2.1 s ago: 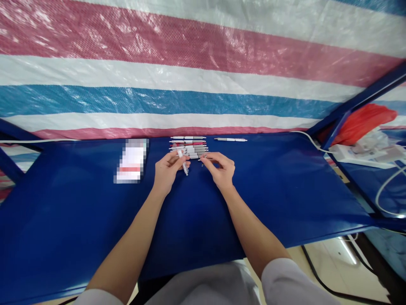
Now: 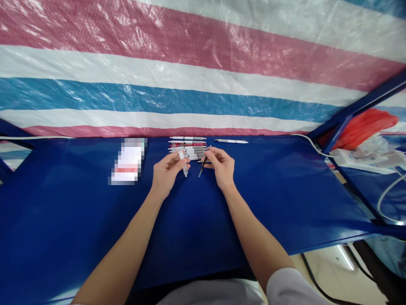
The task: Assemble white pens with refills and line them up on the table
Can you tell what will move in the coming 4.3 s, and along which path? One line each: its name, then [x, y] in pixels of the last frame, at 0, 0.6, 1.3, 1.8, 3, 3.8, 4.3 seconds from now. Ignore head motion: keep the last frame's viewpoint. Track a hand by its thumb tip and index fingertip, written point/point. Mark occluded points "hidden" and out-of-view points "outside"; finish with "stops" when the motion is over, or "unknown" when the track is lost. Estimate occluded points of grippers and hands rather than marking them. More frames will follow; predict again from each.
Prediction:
black pen refill: [203, 164] [201, 160] [203, 156] [198, 158] [194, 158] [192, 159] [188, 161]
left hand: [187, 160]/[184, 152] [191, 166]/[191, 161] [193, 166]/[196, 161] [193, 166]/[197, 160] [188, 164]/[190, 159] stops
right hand: [207, 152]/[208, 149] [207, 149]/[210, 148] [213, 147]/[216, 148] [203, 156]/[205, 154] [198, 157]/[200, 153] [209, 163]/[200, 162] [206, 163]/[199, 165]

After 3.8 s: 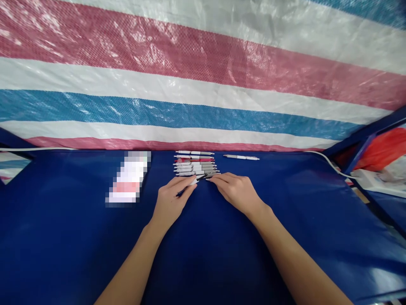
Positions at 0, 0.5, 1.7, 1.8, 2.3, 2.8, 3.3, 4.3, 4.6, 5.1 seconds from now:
grey pen grip with tip: [210, 175] [209, 175] [212, 186] [213, 185] [227, 170] [226, 170] [221, 173] [209, 179] stops
left hand: [194, 185]/[197, 177] [193, 185]/[197, 178] [195, 184]/[196, 176] [195, 184]/[196, 175] [193, 186]/[196, 179] [195, 187]/[199, 180] [196, 188]/[200, 180] [199, 190]/[203, 183] stops
right hand: [219, 183]/[209, 181] [216, 182]/[207, 184] [211, 186]/[212, 175] [212, 185]/[213, 175] [226, 171]/[231, 163] [230, 170]/[235, 163] [225, 172]/[231, 165] [212, 179]/[219, 176] [213, 179]/[223, 178] [216, 178]/[218, 172]

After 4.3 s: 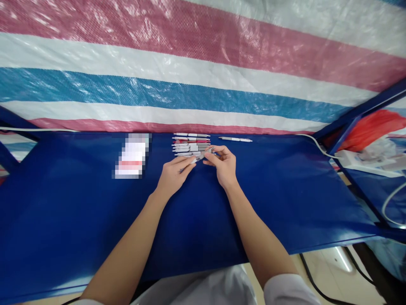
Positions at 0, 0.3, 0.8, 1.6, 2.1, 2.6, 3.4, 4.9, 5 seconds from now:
white pen barrel: [192, 163] [193, 163] [193, 163] [196, 167] [197, 172] [197, 172] [198, 170] [198, 176] [200, 170]
grey pen grip with tip: [203, 154] [204, 155] [203, 154] [207, 158] [208, 160] stops
left hand: [194, 164]/[198, 159] [196, 165]/[200, 160] [197, 165]/[199, 160] [200, 168]/[202, 163] [202, 172]/[204, 171] [203, 173]/[204, 171] [204, 172]/[204, 169] [206, 171]/[209, 170] [206, 172]/[207, 167]
right hand: [206, 154]/[212, 152] [206, 153]/[215, 153] [208, 152]/[211, 148] [212, 150]/[213, 149] [211, 153]/[213, 152] [210, 151]/[214, 151] [210, 151]/[215, 153] [215, 152]/[214, 151] [214, 152]/[216, 152]

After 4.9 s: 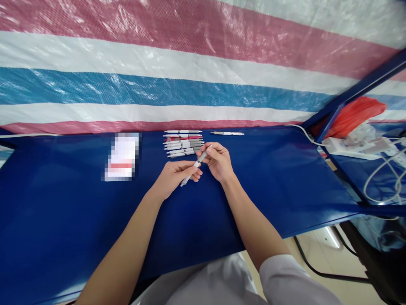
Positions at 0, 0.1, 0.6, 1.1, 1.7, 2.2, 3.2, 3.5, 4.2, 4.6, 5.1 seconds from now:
white pen barrel: [191, 174] [193, 168] [191, 170] [194, 176] [192, 171] [193, 177] [192, 175] [192, 165] [190, 176] [195, 166] [194, 175]
left hand: [199, 168]/[202, 167] [199, 168]/[200, 164] [198, 165]/[201, 165] [199, 169]/[205, 171] [199, 167]/[200, 168] [200, 171]/[203, 176] [199, 169]/[201, 174] [196, 165]/[197, 163] [197, 167]/[202, 174] [199, 166]/[201, 170] [200, 167]/[202, 177]

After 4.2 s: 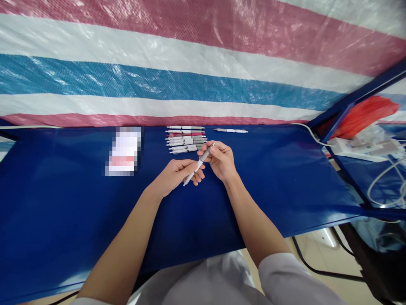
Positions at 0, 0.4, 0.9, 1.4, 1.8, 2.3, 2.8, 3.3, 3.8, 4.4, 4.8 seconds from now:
white pen barrel: [192, 173] [197, 163] [196, 172] [198, 160] [198, 157] [193, 147] [195, 137] [206, 138] [233, 139] [234, 144] [235, 143]
grey pen grip with tip: [206, 154] [206, 153] [208, 153] [207, 151] [206, 150] [188, 121] [168, 130] [178, 139] [214, 148] [214, 148] [216, 146]
left hand: [200, 164]/[204, 171] [201, 163]/[203, 167] [202, 164]/[204, 174] [200, 161]/[204, 160] [202, 159]/[203, 155] [195, 137]/[194, 136] [190, 132]/[190, 136] [185, 138]/[184, 139] [201, 173]/[206, 163] [207, 184]/[212, 169] [206, 185]/[211, 169]
right hand: [210, 147]/[206, 145] [209, 144]/[208, 142] [210, 147]/[208, 144] [210, 144]/[210, 142] [210, 141]/[209, 139] [214, 140]/[210, 137] [207, 145]/[207, 138] [217, 139]/[214, 135] [244, 133]/[242, 131] [250, 138]/[243, 143] [250, 138]/[247, 143]

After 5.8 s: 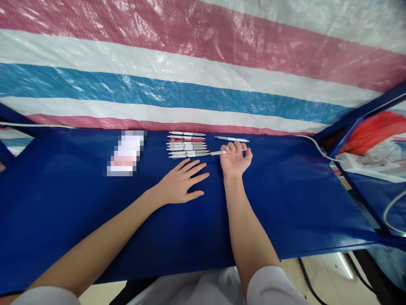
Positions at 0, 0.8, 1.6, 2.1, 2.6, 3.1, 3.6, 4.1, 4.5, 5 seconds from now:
white pen barrel: [233, 152] [232, 153] [233, 153] [233, 154] [233, 154] [234, 154] [234, 154] [235, 157] [235, 159] [229, 161]
grey pen grip with tip: [215, 153] [214, 154] [215, 153] [215, 154] [215, 154] [216, 154] [216, 154] [214, 157] [213, 159] [209, 160]
right hand: [249, 147]/[245, 152] [247, 148]/[244, 153] [251, 149]/[245, 155] [249, 149]/[245, 155] [249, 150]/[246, 155] [250, 149]/[246, 155] [252, 148]/[246, 155] [259, 152]/[247, 158] [259, 153]/[247, 162] [261, 154]/[241, 156]

